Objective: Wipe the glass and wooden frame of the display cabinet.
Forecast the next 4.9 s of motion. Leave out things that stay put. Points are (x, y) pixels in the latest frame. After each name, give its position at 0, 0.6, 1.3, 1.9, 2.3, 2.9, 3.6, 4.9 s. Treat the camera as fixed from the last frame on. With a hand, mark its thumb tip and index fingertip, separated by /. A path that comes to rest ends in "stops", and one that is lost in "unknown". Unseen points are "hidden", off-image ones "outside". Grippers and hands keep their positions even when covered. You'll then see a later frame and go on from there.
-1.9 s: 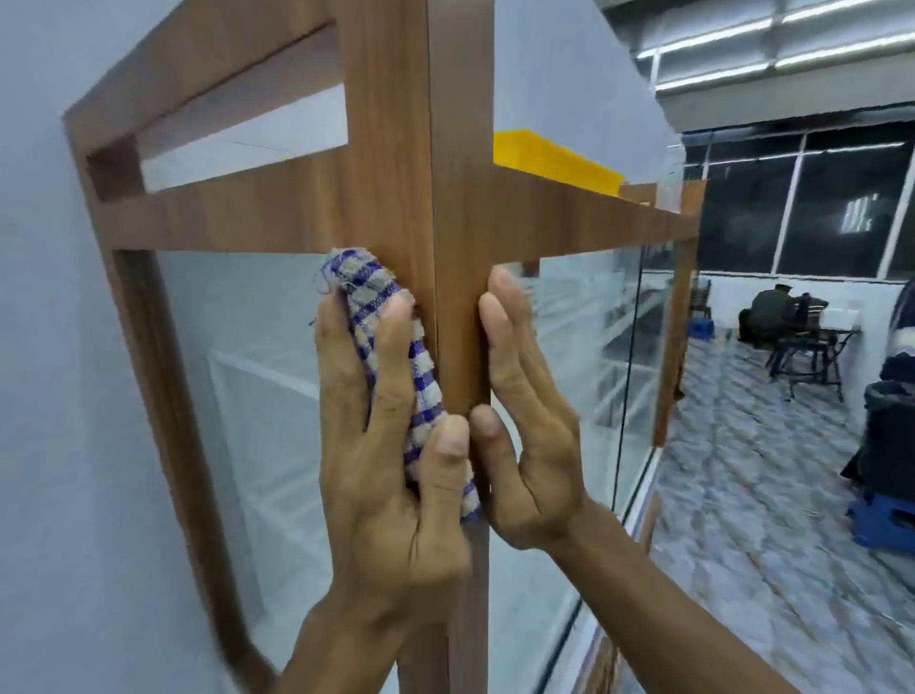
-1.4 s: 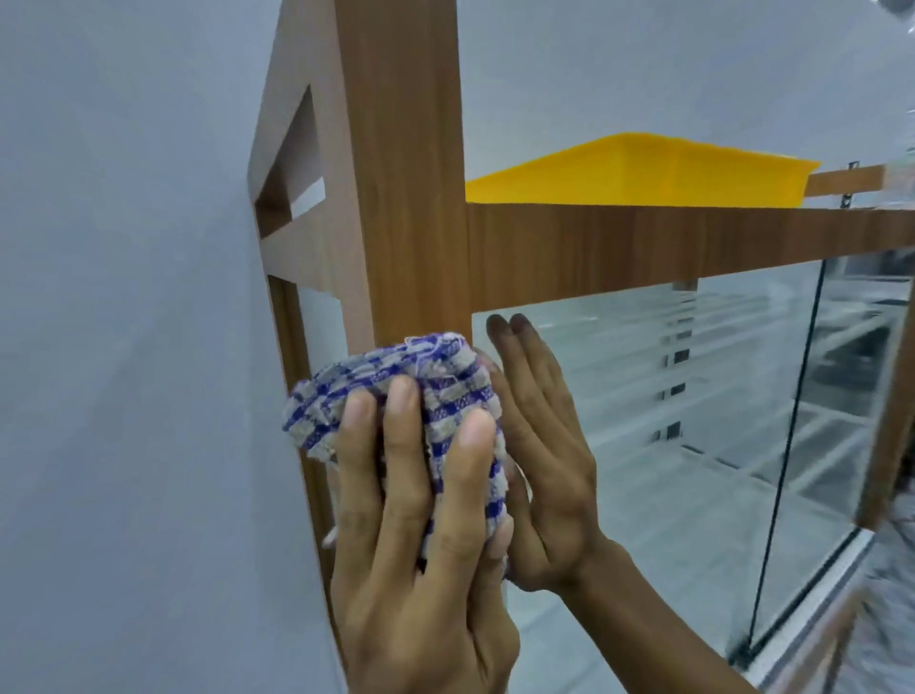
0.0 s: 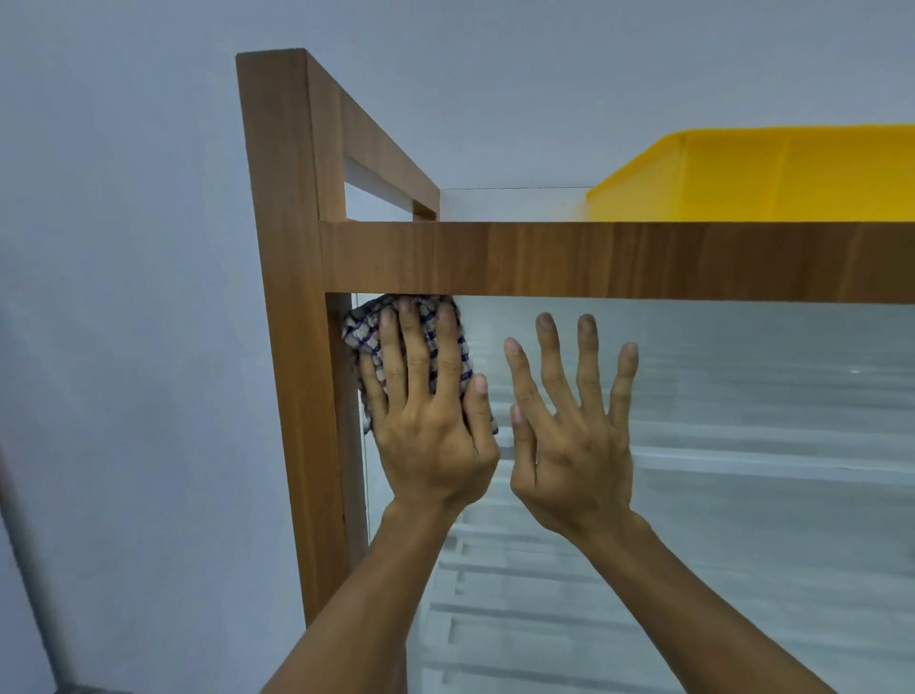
blue and white checkered cloth: (412, 355) (525, 363) (693, 382) outside outside (585, 370) (513, 425) outside
left hand: (470, 367)/(432, 305) (574, 380)/(559, 310) (746, 380)/(712, 317) outside outside (640, 399)/(622, 329) (572, 438)/(539, 379) outside
right hand: (521, 393)/(521, 329) (649, 387)/(654, 323) (846, 413)/(884, 333) outside outside (669, 401)/(673, 330) (640, 446)/(656, 381) outside

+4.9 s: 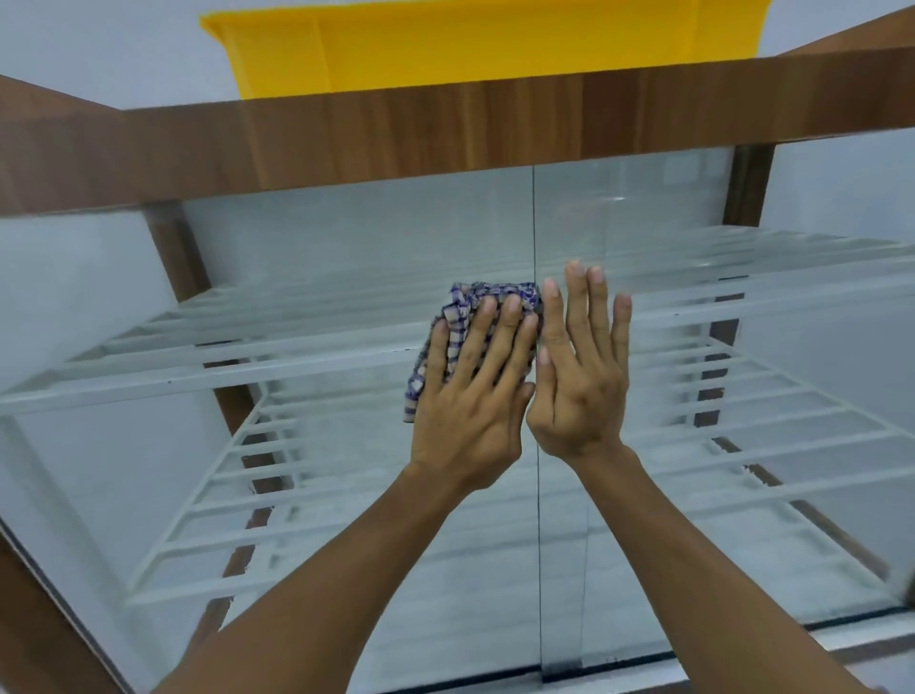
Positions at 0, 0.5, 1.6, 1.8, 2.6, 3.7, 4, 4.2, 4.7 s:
blue and white checkered cloth: (473, 343) (337, 368) (103, 425) (249, 423) (477, 390) (11, 462) (132, 457) (165, 450) (359, 457)
left hand: (523, 375)/(522, 312) (390, 391)/(377, 332) (176, 435)/(130, 381) (300, 445)/(287, 391) (516, 420)/(520, 363) (80, 473)/(35, 419) (189, 481)/(161, 427) (233, 462)/(191, 404) (400, 484)/(402, 424)
right hand: (554, 336)/(563, 275) (415, 366)/(418, 305) (227, 422)/(214, 369) (308, 398)/(307, 344) (549, 391)/(569, 336) (162, 456)/(158, 393) (213, 468)/(185, 413) (304, 461)/(287, 410) (488, 461)/(512, 402)

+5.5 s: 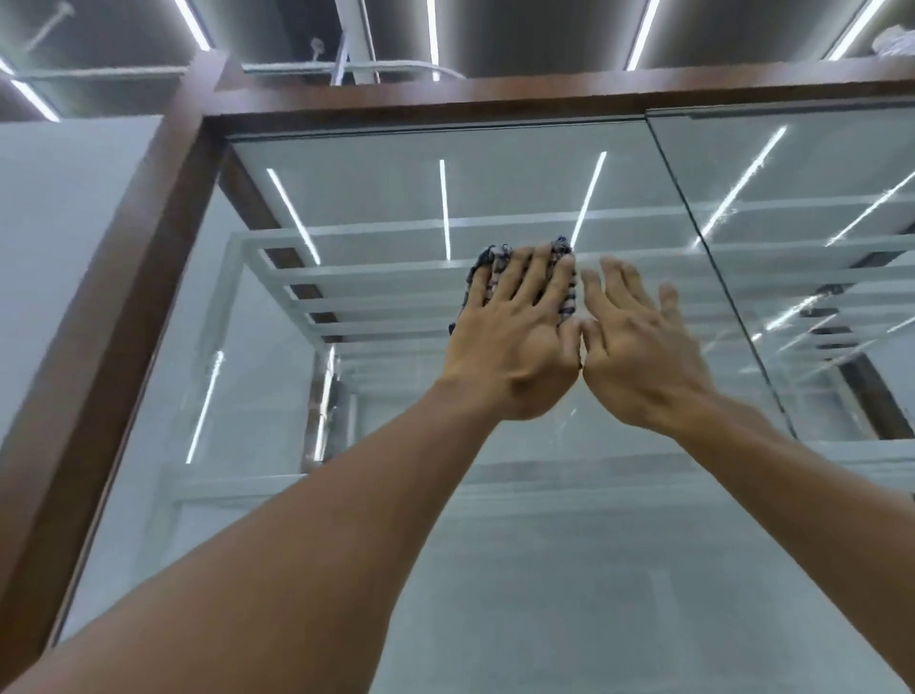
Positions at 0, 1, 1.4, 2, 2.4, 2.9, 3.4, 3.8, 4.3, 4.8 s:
blue and white checkered cloth: (518, 291) (290, 318) (512, 323) (673, 349) (447, 352) (209, 382) (383, 406) (611, 376) (661, 429) (315, 452)
left hand: (573, 311)/(564, 247) (338, 325)/(321, 262) (564, 344)/(556, 274) (746, 379)/(729, 304) (503, 380)/(494, 307) (255, 395)/(244, 319) (436, 433)/(428, 348) (669, 415)/(666, 333) (731, 479)/(719, 389) (371, 479)/(360, 391)
right hand: (586, 309)/(589, 261) (393, 342)/(395, 286) (580, 335)/(577, 279) (773, 354)/(771, 286) (519, 368)/(529, 303) (370, 404)/(379, 331) (453, 419)/(451, 345) (708, 386)/(722, 313) (754, 454)/(751, 371) (384, 478)/(401, 388)

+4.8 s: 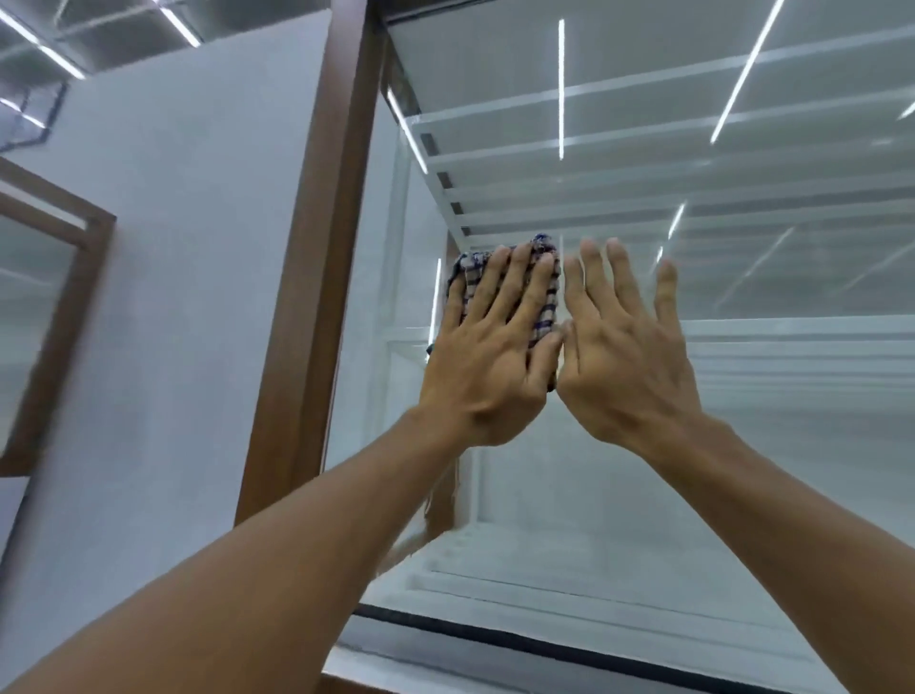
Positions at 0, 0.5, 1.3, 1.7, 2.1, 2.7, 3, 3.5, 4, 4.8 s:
blue and white checkered cloth: (500, 305) (404, 353) (830, 295) outside (652, 352) (377, 366) (449, 372) (798, 400) outside (415, 400)
left hand: (550, 328)/(536, 254) (454, 380)/(436, 305) outside outside (713, 396)/(702, 306) (417, 387)/(394, 318) (499, 395)/(474, 322) (885, 466)/(880, 357) outside (457, 430)/(441, 354)
right hand: (568, 323)/(575, 251) (487, 356)/(486, 291) outside outside (741, 358)/(745, 287) (485, 381)/(492, 311) (565, 430)/(564, 355) outside outside (469, 438)/(481, 366)

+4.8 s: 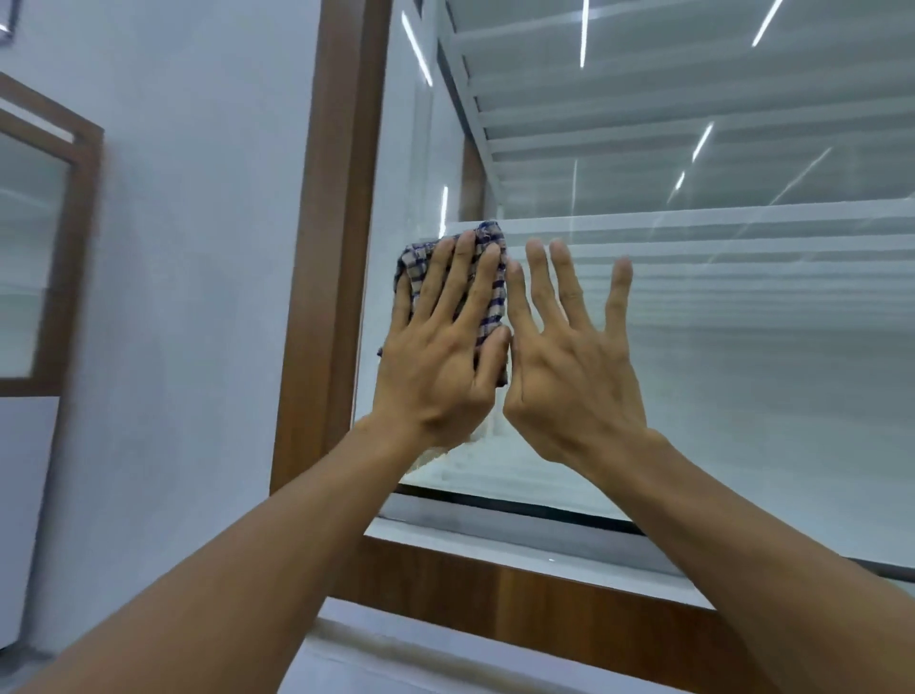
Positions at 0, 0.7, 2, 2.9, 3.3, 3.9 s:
blue and white checkered cloth: (452, 295) (590, 317) outside (510, 411) (405, 390) (416, 126)
left hand: (495, 324)/(478, 248) (642, 369)/(645, 281) outside (521, 481)/(567, 411) (461, 419)/(429, 338) (459, 148)/(435, 87)
right hand: (510, 330)/(520, 260) (703, 352)/(716, 272) outside (557, 483)/(614, 393) (490, 432)/(514, 347) (472, 157)/(467, 102)

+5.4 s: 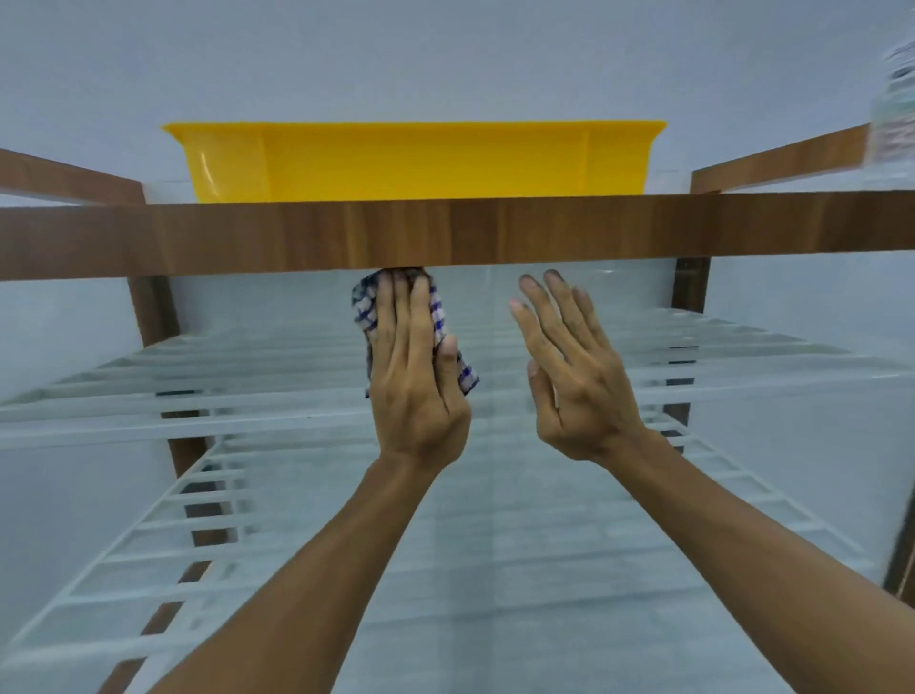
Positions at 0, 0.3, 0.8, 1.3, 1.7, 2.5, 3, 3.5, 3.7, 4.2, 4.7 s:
blue and white checkered cloth: (409, 329) (446, 358) (486, 330) (733, 316) (886, 305) outside (824, 314) (572, 324) (492, 331) (577, 342) (767, 353)
left hand: (436, 326)/(408, 280) (486, 372)/(484, 324) (539, 349)/(507, 283) (775, 340)/(772, 271) outside outside (858, 343)/(865, 279) (607, 344)/(589, 281) (527, 345)/(502, 280) (624, 364)/(610, 304) (805, 380)/(810, 322)
right hand: (540, 349)/(528, 290) (538, 353)/(536, 293) (558, 350)/(557, 286) (795, 331)/(805, 271) outside outside (887, 344)/(906, 283) (631, 345)/(632, 274) (571, 351)/(583, 279) (670, 372)/(682, 315) (857, 360)/(876, 305)

